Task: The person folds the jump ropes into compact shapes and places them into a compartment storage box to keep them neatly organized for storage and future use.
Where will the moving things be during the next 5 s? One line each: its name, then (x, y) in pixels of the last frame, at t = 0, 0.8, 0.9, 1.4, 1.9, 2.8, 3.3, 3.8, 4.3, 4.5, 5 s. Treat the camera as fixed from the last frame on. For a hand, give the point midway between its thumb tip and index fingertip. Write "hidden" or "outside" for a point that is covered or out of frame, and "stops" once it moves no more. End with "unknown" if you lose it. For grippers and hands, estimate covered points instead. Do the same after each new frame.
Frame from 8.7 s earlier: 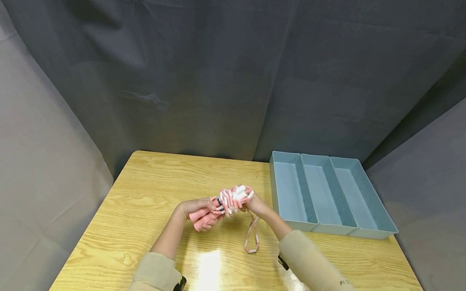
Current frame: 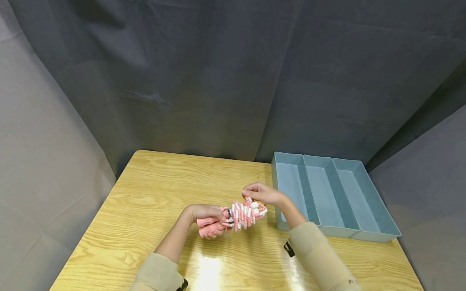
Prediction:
pink and white beaded jump rope: hidden (232, 214) (232, 213) (230, 210) (229, 207) (228, 201) stops

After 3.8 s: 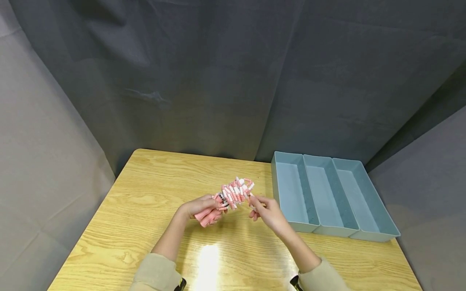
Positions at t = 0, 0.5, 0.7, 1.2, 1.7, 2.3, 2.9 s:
left hand: (229, 208) (231, 207) (232, 206) (233, 207) (235, 207) stops
right hand: (255, 198) (255, 196) (255, 195) (256, 191) (267, 187) (271, 183) (271, 183)

